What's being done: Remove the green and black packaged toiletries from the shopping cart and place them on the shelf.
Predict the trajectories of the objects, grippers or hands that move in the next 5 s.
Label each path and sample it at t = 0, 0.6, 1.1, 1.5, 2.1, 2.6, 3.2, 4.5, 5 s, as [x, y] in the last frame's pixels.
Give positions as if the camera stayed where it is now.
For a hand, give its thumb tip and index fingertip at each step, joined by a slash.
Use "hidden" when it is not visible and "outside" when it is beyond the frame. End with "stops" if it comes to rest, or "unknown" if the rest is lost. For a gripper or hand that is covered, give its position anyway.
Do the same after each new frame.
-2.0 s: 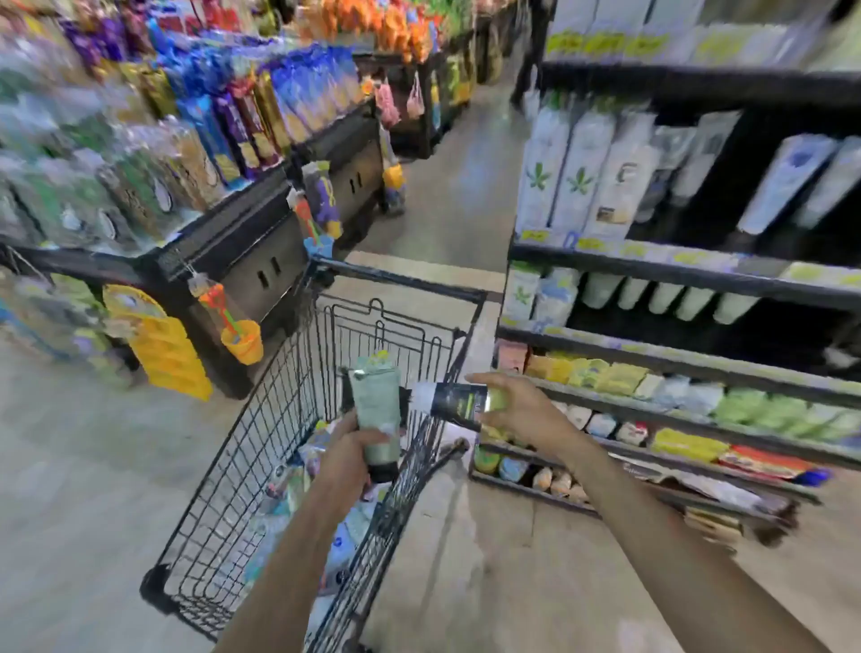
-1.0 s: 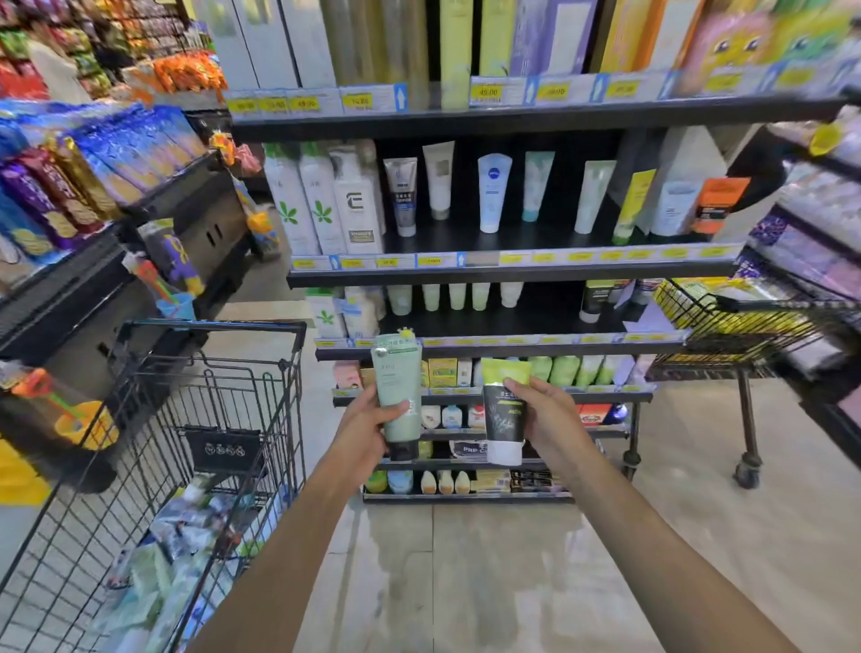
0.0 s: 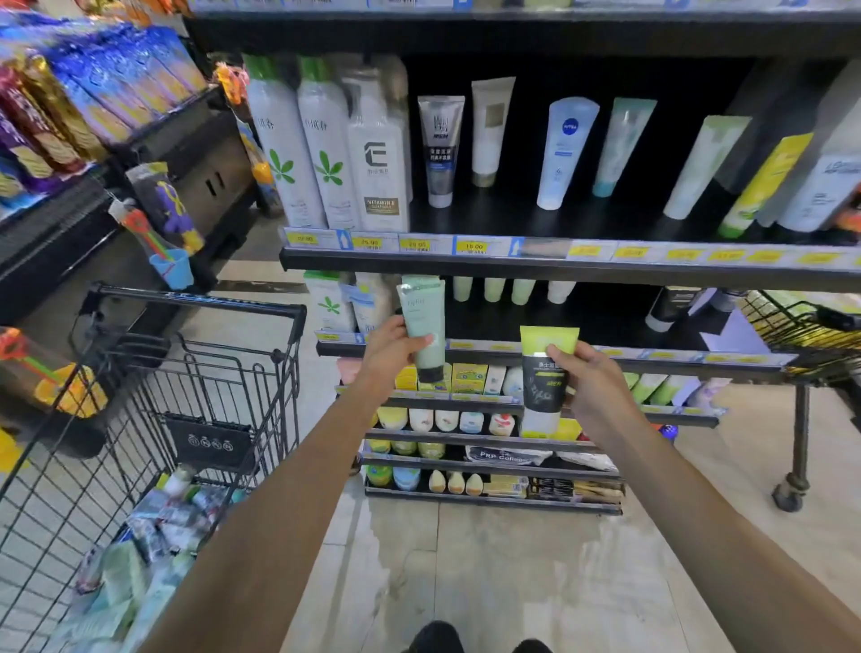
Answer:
wide pale green tube: [425, 326] [426, 293] [420, 297] stops
black and lime tube: [545, 380] [565, 385] [552, 378] [554, 381] [674, 383] [788, 344] [723, 316] [687, 318] [687, 318]
left hand: [433, 341]/[423, 323] [431, 309]/[418, 287] [424, 322]/[414, 295] [418, 329]/[399, 308] [556, 354]/[540, 330] [660, 363]/[628, 333] [632, 362]/[613, 343] [630, 358]/[613, 339] [647, 368]/[618, 334]
right hand: [545, 346]/[544, 347] [570, 359]/[574, 359] [557, 353]/[555, 351] [559, 358]/[554, 352] [683, 357]/[679, 355] [810, 322]/[789, 329] [729, 310]/[730, 306] [684, 347]/[688, 328] [721, 366]/[727, 332]

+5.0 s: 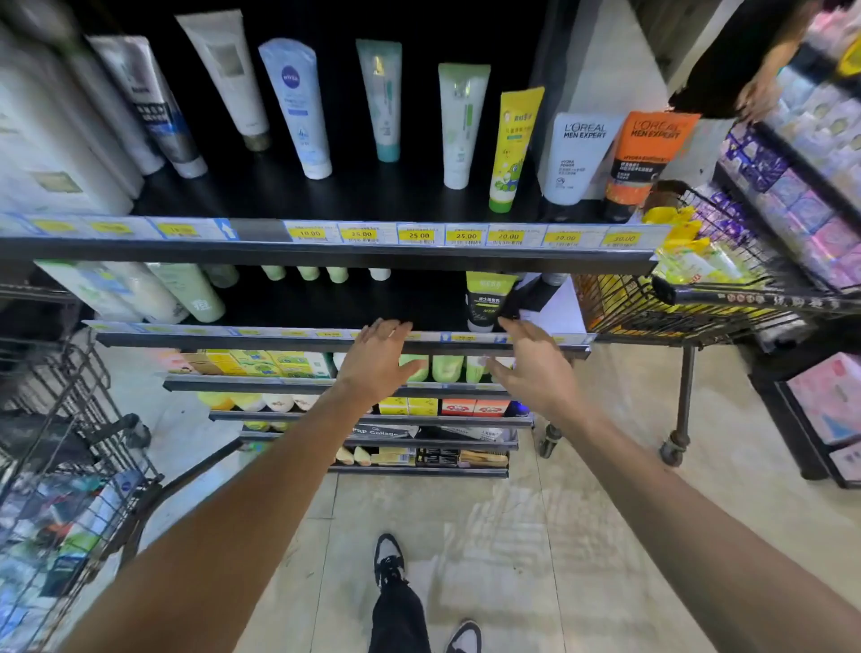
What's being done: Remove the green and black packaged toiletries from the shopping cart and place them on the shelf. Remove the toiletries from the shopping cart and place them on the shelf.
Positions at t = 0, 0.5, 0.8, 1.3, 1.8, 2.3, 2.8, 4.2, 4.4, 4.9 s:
left hand: [423, 357]/[406, 318] [260, 417]/[229, 372] outside outside outside outside outside outside outside outside
right hand: [484, 356]/[505, 316] [301, 406]/[315, 344] outside/[21, 451] outside outside outside [35, 573]/[32, 578] outside outside outside/[11, 381]

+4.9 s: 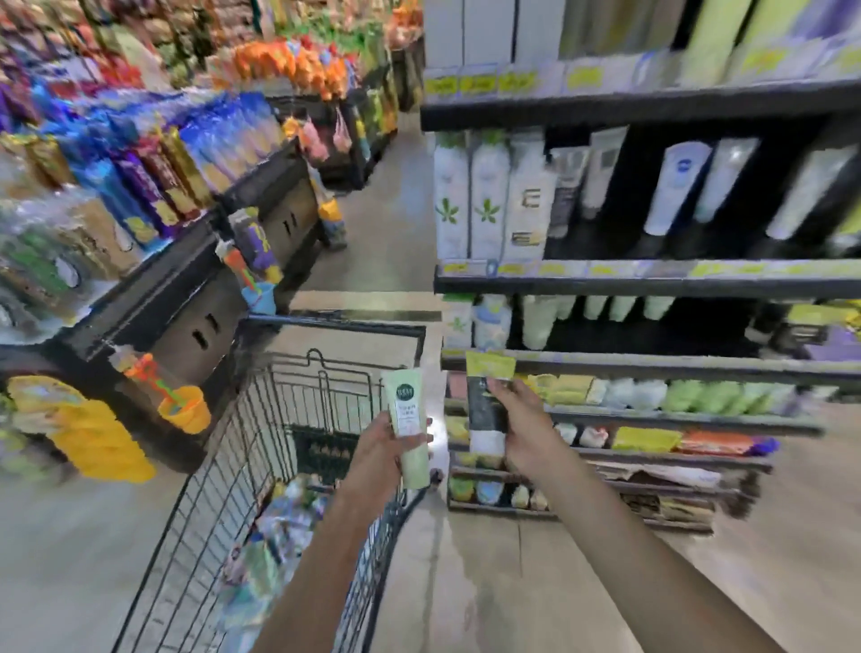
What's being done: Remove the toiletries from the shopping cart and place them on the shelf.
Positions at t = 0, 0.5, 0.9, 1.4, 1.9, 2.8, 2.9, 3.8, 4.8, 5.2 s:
slim light green tube: [408, 427] [606, 429] [641, 415] [606, 360] [587, 317] [573, 316] stops
black and lime tube: [488, 403] [729, 449] [800, 437] [753, 380] [763, 362] [760, 371] [761, 371] [845, 371] [839, 329] [786, 322]
left hand: [422, 450]/[420, 422] [638, 459]/[619, 420] [674, 440]/[654, 406] [624, 372]/[610, 356] [601, 322]/[584, 309] [583, 320]/[565, 312] [583, 321]/[566, 312] [649, 357]/[633, 337] [714, 369]/[702, 353] [708, 368]/[696, 353]
right hand: [482, 376]/[496, 376] [706, 446]/[694, 426] [777, 440]/[757, 418] [731, 386]/[723, 371] [742, 371]/[733, 356] [740, 381]/[736, 365] [741, 381]/[737, 364] [822, 380]/[824, 361] [819, 342]/[826, 330] [766, 333]/[778, 324]

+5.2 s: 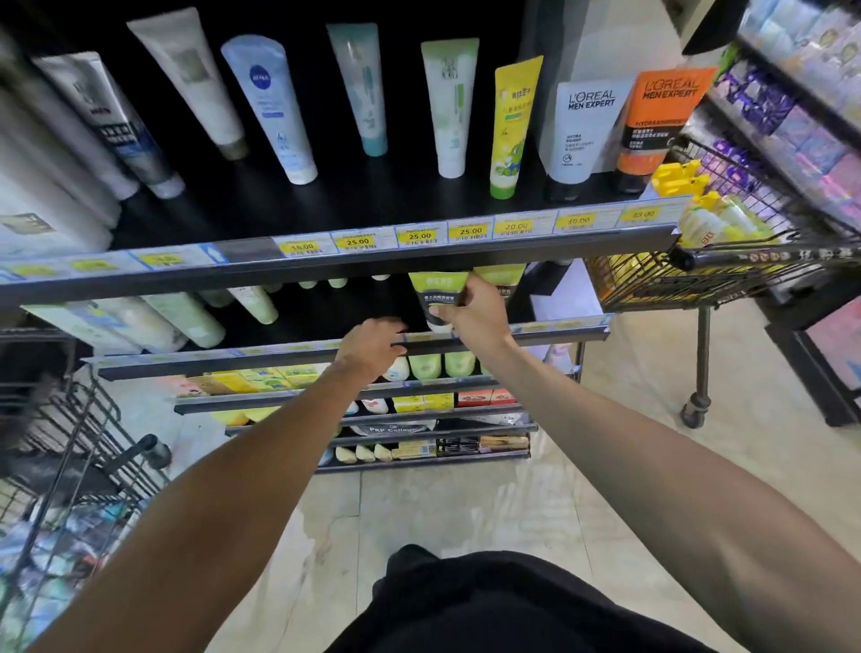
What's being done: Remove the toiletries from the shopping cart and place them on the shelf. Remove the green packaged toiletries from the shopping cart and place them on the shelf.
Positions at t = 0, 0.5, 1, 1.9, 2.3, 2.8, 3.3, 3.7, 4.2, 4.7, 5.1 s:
left hand: [406, 346]/[404, 325] [396, 347]/[389, 319] [396, 346]/[389, 319] [395, 352]/[385, 321] [353, 376]/[338, 342] [58, 605]/[43, 582] outside outside outside outside outside
right hand: [429, 310]/[441, 297] [423, 312]/[434, 294] [430, 316]/[438, 290] [440, 325]/[450, 297] [388, 366]/[407, 327] [105, 570]/[125, 509] outside outside outside [70, 595]/[41, 620] [64, 601]/[42, 626]

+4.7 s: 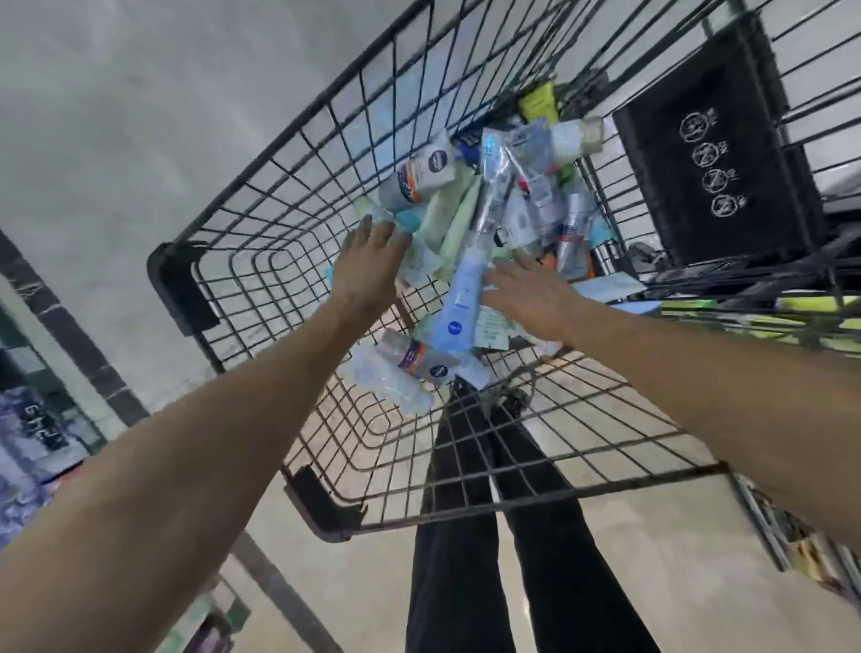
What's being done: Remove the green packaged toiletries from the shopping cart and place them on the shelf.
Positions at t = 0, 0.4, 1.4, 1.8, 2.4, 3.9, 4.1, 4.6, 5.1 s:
slim light green tube: [394, 240] [397, 240] hidden hidden hidden outside outside outside outside
slim light green tube: [494, 312] [487, 316] hidden hidden hidden outside outside outside outside
left hand: [381, 276]/[402, 228] [387, 259]/[408, 226] unknown

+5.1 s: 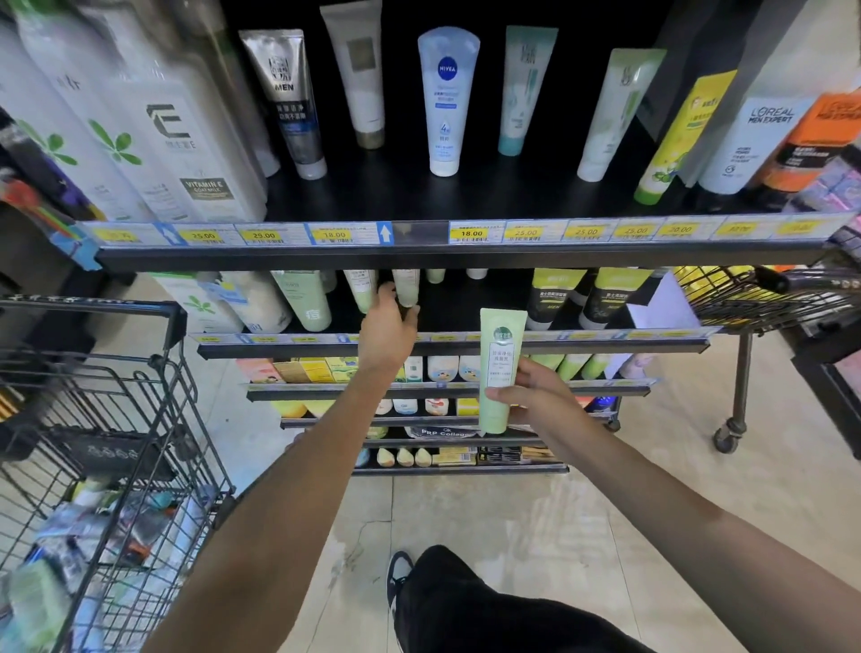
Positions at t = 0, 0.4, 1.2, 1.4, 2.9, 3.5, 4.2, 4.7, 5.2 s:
slim light green tube: [499, 370] [464, 301] [443, 287] [442, 286] hidden hidden hidden hidden hidden
slim light green tube: hidden hidden hidden hidden [30, 604] [30, 604] [30, 604] [19, 604] outside
slim light green tube: hidden hidden hidden hidden [60, 591] [60, 591] [60, 591] [51, 593] outside
left hand: [414, 307]/[395, 290] [390, 344]/[378, 340] [388, 341]/[376, 341] [387, 342]/[375, 342] outside outside [22, 632]/[17, 632] [14, 623]/[16, 623] outside
right hand: [487, 395]/[485, 364] [451, 328]/[458, 300] [432, 299]/[444, 283] [432, 298]/[447, 280] outside outside [29, 613]/[53, 599] [38, 595]/[44, 588] outside

